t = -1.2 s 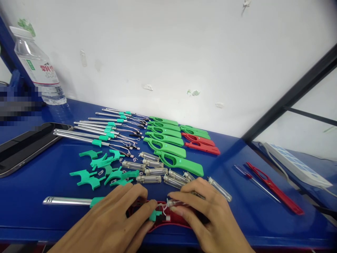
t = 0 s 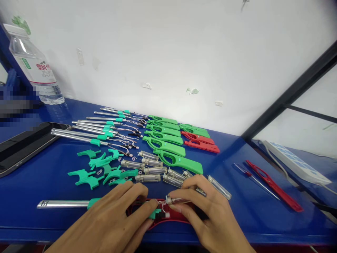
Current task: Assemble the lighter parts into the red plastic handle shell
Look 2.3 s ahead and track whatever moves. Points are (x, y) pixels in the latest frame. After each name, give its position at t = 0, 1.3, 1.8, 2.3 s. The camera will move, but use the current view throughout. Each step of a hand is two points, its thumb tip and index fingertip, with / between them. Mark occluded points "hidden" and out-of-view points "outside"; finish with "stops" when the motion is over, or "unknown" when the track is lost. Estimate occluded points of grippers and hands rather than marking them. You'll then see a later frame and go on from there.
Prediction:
left hand: (151, 216)/(161, 207) (152, 215)/(159, 206) (136, 214)/(162, 204) (134, 220)/(161, 206)
right hand: (174, 198)/(165, 199) (171, 203)/(160, 201) (175, 201)/(163, 206) (175, 198)/(163, 204)

